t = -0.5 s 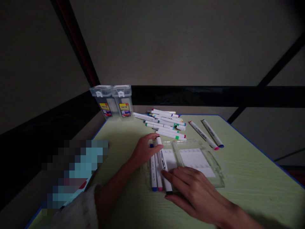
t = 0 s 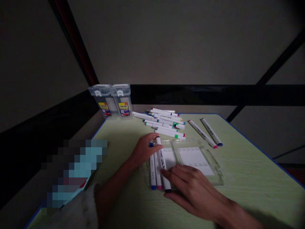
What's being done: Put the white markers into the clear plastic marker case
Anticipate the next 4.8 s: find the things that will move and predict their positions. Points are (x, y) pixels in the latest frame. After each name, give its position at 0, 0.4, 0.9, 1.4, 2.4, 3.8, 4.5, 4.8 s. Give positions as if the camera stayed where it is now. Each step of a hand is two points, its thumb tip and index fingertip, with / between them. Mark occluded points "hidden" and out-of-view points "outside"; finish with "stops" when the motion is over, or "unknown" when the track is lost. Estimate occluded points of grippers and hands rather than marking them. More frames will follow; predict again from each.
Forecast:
white marker with dark ends: (163, 163) (163, 163) (163, 163) (162, 162) (163, 156) (200, 127) (210, 131) (210, 130)
left hand: (161, 147)/(160, 136) (162, 147)/(161, 137) (162, 146)/(161, 137) (162, 146)/(161, 137) (158, 140)/(155, 131) (153, 137)/(154, 132) (152, 139)/(157, 136) (153, 139)/(157, 138)
right hand: (166, 195)/(160, 174) (166, 194)/(162, 177) (166, 193)/(162, 178) (166, 196)/(162, 177) (172, 183)/(164, 169) (209, 137)/(207, 138) (219, 136)/(220, 140) (217, 137)/(217, 139)

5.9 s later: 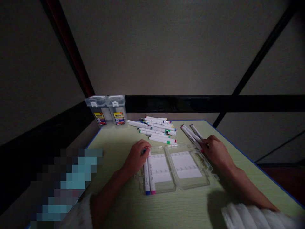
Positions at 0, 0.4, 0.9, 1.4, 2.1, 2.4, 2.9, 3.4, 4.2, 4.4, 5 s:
left hand: (148, 149)/(152, 150) (142, 149)/(147, 147) (141, 149)/(149, 147) (145, 149)/(152, 150) (143, 150)/(150, 143) (143, 148)/(145, 136) (145, 149)/(145, 137) (145, 149)/(146, 138) (145, 147)/(145, 138) (145, 146)/(146, 137) (145, 144)/(146, 138)
right hand: (201, 142)/(201, 145) (201, 143)/(200, 145) (201, 141)/(199, 143) (178, 152)/(173, 145) (175, 155)/(171, 147) (175, 155)/(171, 148) (175, 154)/(173, 147) (175, 154)/(173, 148) (175, 154)/(173, 148) (175, 154)/(173, 149) (176, 153)/(173, 145)

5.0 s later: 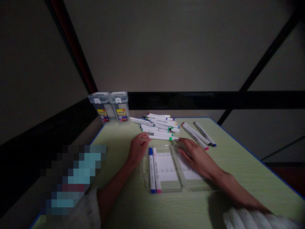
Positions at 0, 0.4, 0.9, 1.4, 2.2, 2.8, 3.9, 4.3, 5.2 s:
white marker with green band: (163, 137) (163, 137) (165, 138) (171, 135) (175, 140) (172, 145) (168, 153) (164, 158) (163, 162)
left hand: (149, 141)/(149, 134) (149, 141)/(149, 137) (153, 143)/(153, 140) (158, 146)/(160, 142) (172, 155)/(173, 154) (178, 164)/(173, 163) (164, 149)/(164, 145) (158, 145)/(156, 135) (160, 150)/(159, 140)
right hand: (180, 150)/(176, 142) (181, 150)/(176, 139) (181, 150)/(177, 139) (185, 148)/(186, 132) (178, 154)/(176, 134) (174, 162)/(165, 146) (169, 176)/(162, 153) (166, 186)/(159, 161) (164, 192)/(158, 173)

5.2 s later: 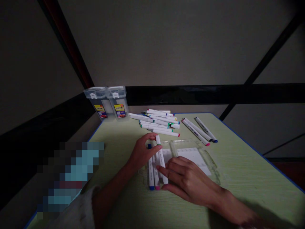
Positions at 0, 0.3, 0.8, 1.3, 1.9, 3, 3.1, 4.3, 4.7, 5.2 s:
white marker with green band: (162, 159) (161, 160) (161, 162) (161, 164) stops
left hand: (159, 146)/(158, 136) (159, 147)/(158, 138) (159, 150)/(157, 142) (159, 152)/(157, 144) (159, 153)/(158, 145) (159, 154)/(157, 145) (159, 154)/(157, 145) (157, 147)/(157, 146) (154, 141)/(157, 148) (154, 141)/(157, 147)
right hand: (163, 189)/(156, 170) (162, 188)/(157, 171) (161, 189)/(158, 170) (160, 190)/(159, 167) (160, 192)/(159, 168) (171, 193)/(160, 174) (171, 193)/(160, 174) (171, 192)/(160, 174) (170, 192)/(159, 174) (171, 194)/(160, 174)

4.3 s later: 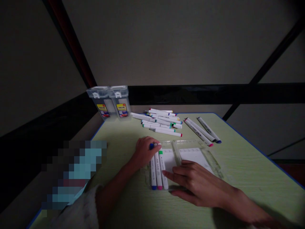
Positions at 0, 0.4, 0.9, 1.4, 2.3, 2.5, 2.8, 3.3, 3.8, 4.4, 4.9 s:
white marker with red end and grey tip: (167, 132) (167, 132) (167, 132) (167, 132) (166, 132) (166, 132) (165, 132) (164, 132) (164, 133) (165, 132) (162, 138)
left hand: (159, 146)/(160, 146) (157, 141)/(160, 148) (157, 141)/(159, 147) (157, 141)/(160, 147) (156, 141)/(159, 145) (156, 141)/(159, 145) (156, 141)/(159, 145) (156, 141)/(159, 145) (156, 142)/(159, 146) (155, 141)/(157, 142) (154, 137)/(156, 132)
right hand: (174, 192)/(162, 174) (173, 192)/(162, 174) (174, 195)/(163, 174) (181, 153)/(177, 143) (177, 147)/(175, 138) (177, 147)/(175, 139) (177, 147)/(175, 139) (177, 147)/(175, 139) (177, 146)/(174, 140) (179, 147)/(174, 140) (172, 158)/(168, 149)

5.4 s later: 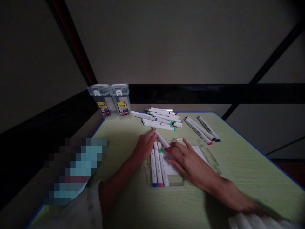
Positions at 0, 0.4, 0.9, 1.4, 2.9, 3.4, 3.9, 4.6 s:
white marker with red end and grey tip: (161, 139) (160, 141) (160, 142) (160, 143) (160, 141) (162, 142) (162, 144) (164, 151)
left hand: (155, 136)/(156, 129) (155, 136)/(156, 129) (156, 137)/(160, 133) (157, 139)/(158, 133) (162, 142)/(158, 136) (163, 143)/(159, 136) (163, 144)/(158, 127) (160, 143)/(163, 133)
right hand: (170, 160)/(164, 153) (168, 164)/(162, 158) (168, 166)/(162, 159) (168, 166)/(162, 158) (168, 167)/(159, 157) (169, 165)/(159, 157) (169, 165)/(160, 158) (168, 170)/(161, 163)

